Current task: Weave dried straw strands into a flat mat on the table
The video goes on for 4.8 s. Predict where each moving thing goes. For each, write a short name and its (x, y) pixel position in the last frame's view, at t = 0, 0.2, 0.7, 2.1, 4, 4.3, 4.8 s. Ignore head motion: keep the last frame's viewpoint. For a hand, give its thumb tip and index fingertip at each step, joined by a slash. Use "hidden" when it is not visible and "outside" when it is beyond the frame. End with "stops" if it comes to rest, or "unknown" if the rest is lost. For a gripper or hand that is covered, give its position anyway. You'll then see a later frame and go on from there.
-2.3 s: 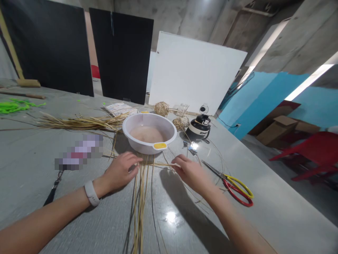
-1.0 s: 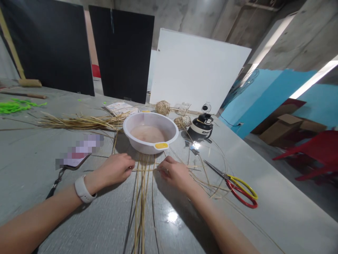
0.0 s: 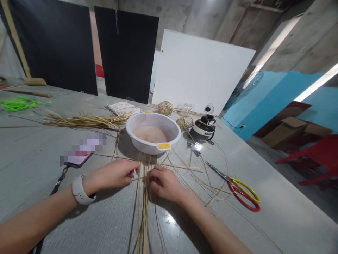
single thin straw strand: (137, 178) (138, 177) (138, 178) (132, 183) (130, 188) (127, 188) (124, 189)
left hand: (129, 177)/(134, 178) (129, 177)/(134, 178) (129, 176)/(135, 178) (116, 194)/(114, 200) (143, 185)/(145, 180) unknown
right hand: (154, 183)/(148, 181) (152, 181)/(148, 181) (149, 183)/(146, 183) (147, 179)/(145, 182) (154, 180)/(155, 182) unknown

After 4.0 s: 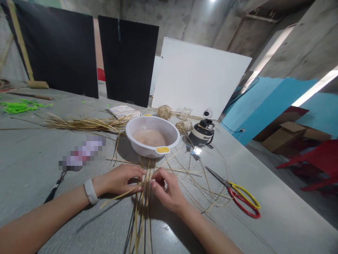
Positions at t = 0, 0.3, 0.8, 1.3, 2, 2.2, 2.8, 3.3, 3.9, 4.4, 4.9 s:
single thin straw strand: (128, 192) (126, 192) (122, 193) (124, 183) (129, 180) (130, 180) (130, 176) (132, 177) (134, 174) (134, 174) (136, 171)

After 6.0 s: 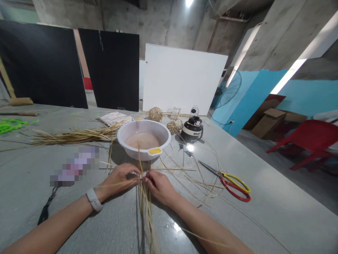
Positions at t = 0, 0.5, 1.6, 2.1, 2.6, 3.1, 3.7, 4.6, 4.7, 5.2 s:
single thin straw strand: (129, 181) (134, 182) (141, 178) (147, 177) (148, 176) (148, 175) (145, 172) stops
left hand: (141, 178)/(140, 176) (140, 180)/(144, 180) (141, 176)/(142, 180) (140, 174)/(139, 177) (140, 175)/(142, 176) (140, 174)/(141, 176) (139, 170)/(137, 173) (130, 173)/(140, 172) (131, 174)/(140, 173) (137, 179)/(141, 180)
right hand: (146, 179)/(146, 182) (146, 180)/(147, 185) (145, 183)/(143, 179) (158, 178)/(155, 176) (156, 176)/(154, 177) (152, 175)/(154, 175) (151, 174)/(147, 173) (143, 170)/(142, 172) stops

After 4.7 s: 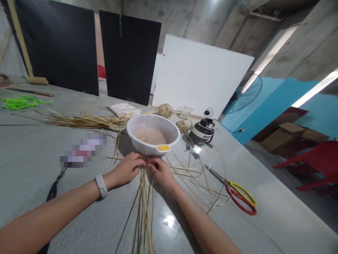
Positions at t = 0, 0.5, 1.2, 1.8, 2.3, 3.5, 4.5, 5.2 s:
left hand: (136, 167)/(145, 167) (142, 173)/(146, 175) (146, 191)/(143, 184) (142, 191)/(149, 183) (142, 186)/(148, 184) (145, 163)/(145, 166) (140, 160)/(144, 163) (139, 160)/(141, 161)
right hand: (148, 165)/(147, 166) (148, 165)/(147, 166) (148, 166)/(146, 167) (148, 166)/(146, 167) (148, 166)/(146, 166) (148, 165)/(148, 166) (148, 170)/(145, 169) (167, 175)/(165, 175)

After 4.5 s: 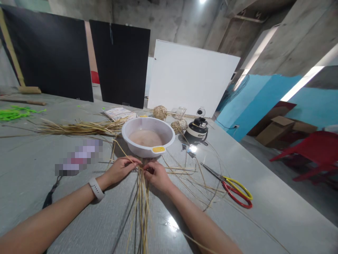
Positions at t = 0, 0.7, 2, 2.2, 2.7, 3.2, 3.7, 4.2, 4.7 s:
right hand: (145, 172)/(142, 171) (164, 175)/(162, 176) (149, 169)/(143, 167) (149, 170)/(142, 168) (147, 169)/(141, 167) (146, 169)/(140, 168) (145, 180)/(148, 179) (144, 181)/(149, 183) (144, 180)/(149, 182)

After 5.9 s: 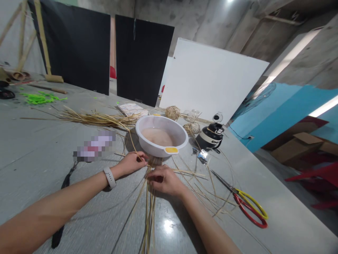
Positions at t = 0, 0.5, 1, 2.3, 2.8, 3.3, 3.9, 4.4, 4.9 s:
right hand: (149, 181)/(146, 179) (149, 187)/(145, 182) (151, 184)/(149, 183) (152, 169)/(154, 170) (156, 174)/(157, 178) (152, 173)/(154, 176) (153, 172)/(156, 177) (156, 173)/(158, 177) (162, 171)/(159, 168)

